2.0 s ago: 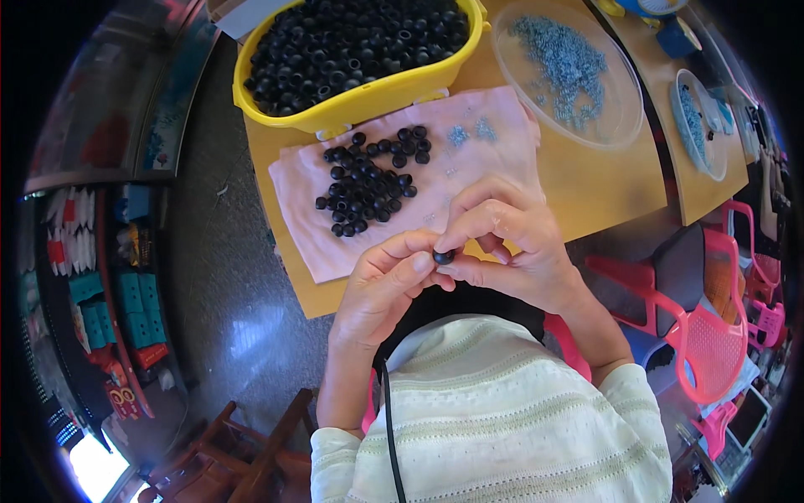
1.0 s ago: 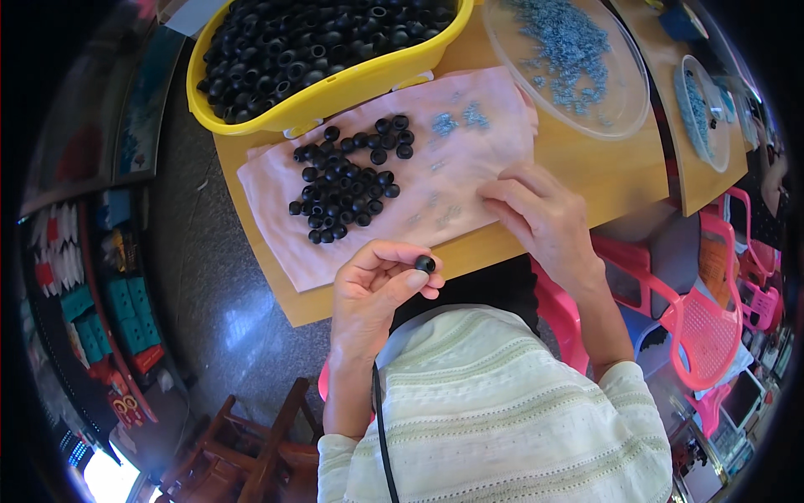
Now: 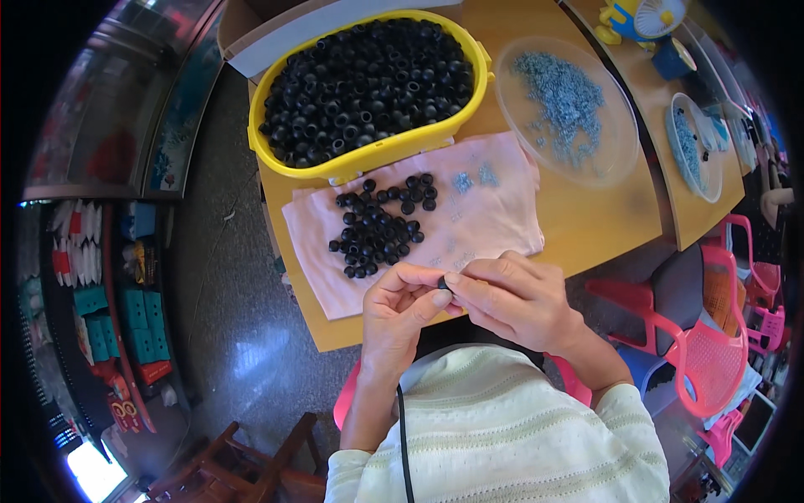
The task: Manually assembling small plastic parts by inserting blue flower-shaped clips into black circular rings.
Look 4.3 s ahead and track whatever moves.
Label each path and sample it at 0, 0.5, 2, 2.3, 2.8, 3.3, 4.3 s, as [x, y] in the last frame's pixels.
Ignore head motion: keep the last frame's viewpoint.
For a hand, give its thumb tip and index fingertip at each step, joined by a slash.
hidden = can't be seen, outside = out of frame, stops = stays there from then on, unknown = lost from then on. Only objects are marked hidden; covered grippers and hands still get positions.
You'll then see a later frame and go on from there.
black round hollow bead: [445, 284] [411, 280] [436, 273] [441, 281] [451, 270] [437, 240] hidden
small metal spring: [445, 293] [413, 281] [440, 270] hidden hidden hidden hidden
left hand: [442, 296]/[436, 277] [410, 291]/[405, 274] [434, 294]/[422, 265] [439, 298]/[426, 276] [445, 285]/[430, 273] [437, 252]/[423, 240] [265, 43]/[238, 25]
right hand: [469, 301]/[460, 281] [458, 136]/[458, 120] [466, 264]/[460, 251] [464, 280]/[461, 263] [475, 272]/[461, 253] [453, 249]/[444, 223] [415, 100]/[413, 85]

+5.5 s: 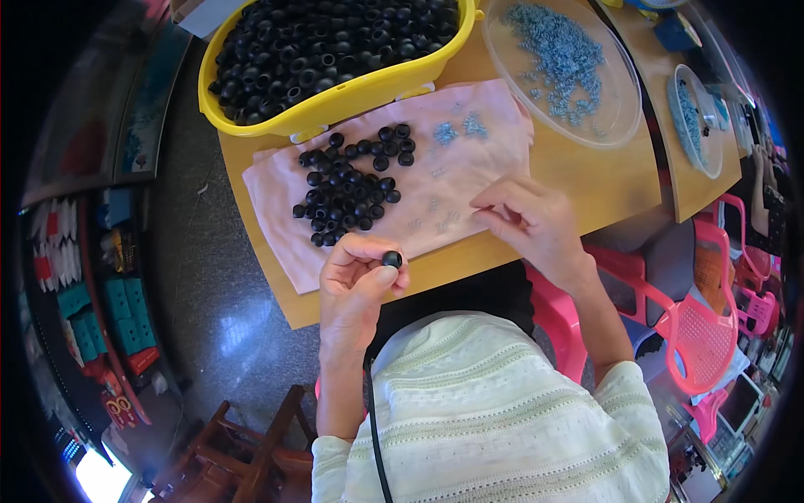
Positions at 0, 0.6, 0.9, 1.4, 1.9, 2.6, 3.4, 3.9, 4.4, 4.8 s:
black round hollow bead: [392, 260] [409, 261] [438, 272] [446, 286] [446, 302] [424, 292] [410, 286] [415, 289] [402, 227] [415, 240]
small metal spring: hidden [475, 213] [454, 276] hidden hidden [428, 293] [414, 287] [418, 291] [407, 225] hidden
small black plastic plug: hidden hidden hidden hidden hidden hidden hidden hidden [426, 167] [430, 237]
left hand: [388, 272]/[381, 254] [405, 274]/[397, 253] [437, 286]/[427, 267] [442, 296]/[438, 274] [438, 313]/[444, 291] [424, 311]/[424, 286] [404, 297]/[409, 278] [408, 302]/[413, 280] [400, 251]/[388, 225] [407, 260]/[398, 235]
right hand: [484, 218]/[485, 206] [478, 223]/[476, 214] [466, 282]/[463, 269] [468, 299]/[471, 285] [456, 308]/[457, 284] [467, 152]/[469, 143] [373, 9]/outside [339, 19]/[338, 10] [444, 163]/[417, 153] [453, 241]/[427, 225]

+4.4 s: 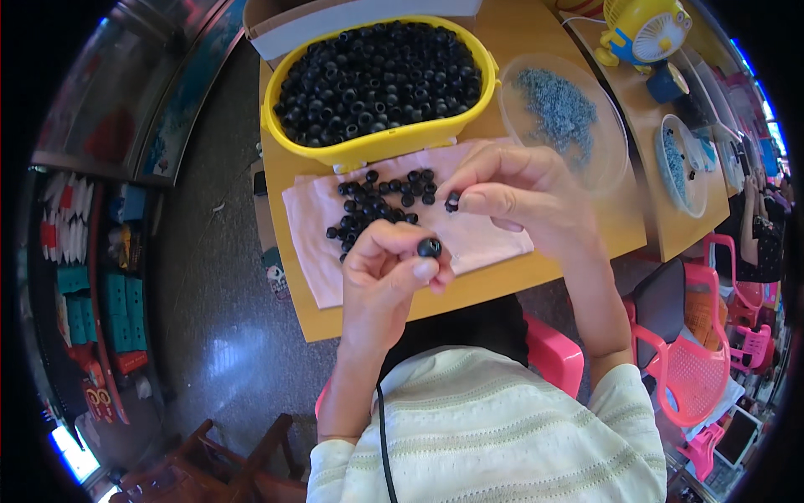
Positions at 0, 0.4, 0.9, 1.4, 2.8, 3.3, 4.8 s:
black round hollow bead: [428, 248] [437, 259] [435, 259] [446, 249] hidden hidden hidden
small black plastic plug: [452, 201] [452, 253] [444, 250] hidden hidden hidden hidden
left hand: [426, 266]/[417, 246] [430, 275]/[424, 255] [427, 276]/[416, 260] [438, 259]/[430, 243] [296, 28]/[287, 12] [304, 137]/[300, 123] [407, 290]/[400, 264]
right hand: [466, 199]/[446, 191] [470, 256]/[450, 245] [455, 253]/[448, 236] [461, 260]/[458, 236] [390, 94]/[390, 79] [359, 87]/[358, 74] [485, 238]/[487, 226]

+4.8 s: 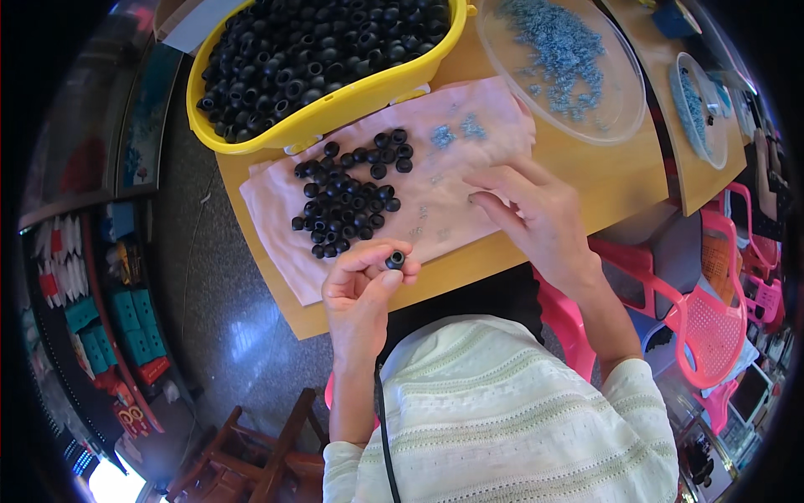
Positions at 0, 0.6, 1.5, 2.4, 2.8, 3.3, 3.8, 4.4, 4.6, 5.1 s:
black round hollow bead: [394, 260] [406, 286] [421, 288] [436, 306] [443, 310] [448, 286] [334, 154] hidden hidden hidden
small metal spring: hidden [450, 228] [425, 287] [440, 303] hidden hidden hidden hidden hidden hidden
small black plastic plug: hidden hidden [475, 198] [451, 301] [450, 314] hidden hidden hidden hidden hidden
left hand: [394, 275]/[380, 248] [406, 299]/[394, 273] [418, 296]/[411, 277] [431, 325]/[421, 294] [437, 327]/[431, 301] [438, 296]/[428, 281] [340, 169]/[316, 143] [192, 15]/[172, 5] [217, 100]/[187, 72] [383, 263]/[360, 235]
right hand: [482, 202]/[483, 188] [465, 233]/[467, 226] [498, 208]/[493, 196] [465, 299]/[461, 283] [461, 313]/[454, 299] [462, 292]/[459, 278] [407, 196]/[367, 111] [275, 56]/[271, 37] [271, 64]/[271, 42] [385, 265]/[384, 235]

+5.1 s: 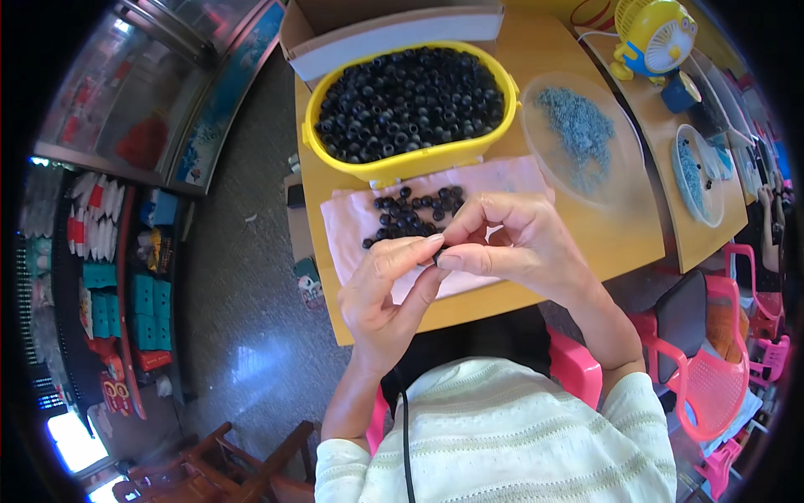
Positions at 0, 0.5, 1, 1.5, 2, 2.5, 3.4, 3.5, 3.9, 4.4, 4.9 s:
black round hollow bead: [441, 255] [440, 300] [455, 297] [476, 309] [472, 306] [441, 280] [447, 276] [450, 277] [476, 277] [487, 286] [480, 284]
small metal spring: hidden hidden [481, 267] [469, 271] [457, 276] [442, 282] [449, 277] [452, 279] [479, 276] [482, 279] [485, 283]
small black plastic plug: hidden hidden hidden hidden hidden hidden [462, 144] [477, 176] [494, 269] [497, 285] [493, 278]
left hand: [440, 271]/[433, 243] [440, 311]/[431, 295] [452, 305]/[450, 288] [470, 324]/[470, 300] [467, 321]/[471, 298] [441, 289]/[437, 275] [446, 285]/[442, 268] [448, 288]/[443, 272] [472, 289]/[465, 268] [485, 302]/[475, 281] [477, 298]/[469, 279]
right hand: [452, 259]/[449, 246] [489, 248]/[489, 240] [490, 271]/[491, 257] [492, 319]/[494, 305] [478, 306]/[486, 292] [414, 77]/[408, 68] [472, 154]/[454, 135] [488, 188]/[471, 167] [503, 279]/[501, 261] [506, 287]/[501, 279] [505, 280]/[500, 269]

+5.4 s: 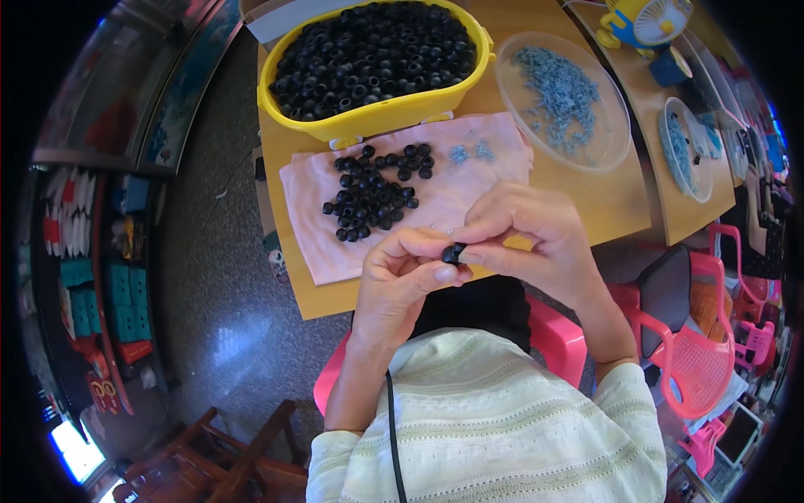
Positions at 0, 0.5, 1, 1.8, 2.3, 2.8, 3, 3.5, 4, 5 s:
black round hollow bead: [451, 255] [464, 250] [362, 72] hidden hidden hidden hidden hidden hidden hidden
black round hollow bead: hidden hidden hidden [370, 100] [435, 250] [438, 296] [416, 277] [411, 266] [427, 272] [400, 279]
small metal spring: hidden hidden hidden hidden hidden hidden hidden [434, 233] [425, 247] [402, 280]
left hand: [448, 275]/[437, 254] [452, 264]/[442, 249] [358, 85]/[352, 68] [311, 110]/[308, 89] [411, 253]/[430, 236] [437, 311]/[439, 291] [414, 292]/[409, 271] [403, 275]/[403, 257] [424, 281]/[421, 265] [398, 288]/[400, 272]
right hand: [470, 258]/[463, 233] [476, 256]/[474, 236] [451, 130]/[450, 91] [382, 114]/[383, 87] [442, 268]/[436, 239] [464, 309]/[453, 284] [451, 247]/[449, 232] [444, 239]/[443, 226] [444, 280]/[441, 266] [418, 200]/[410, 168]

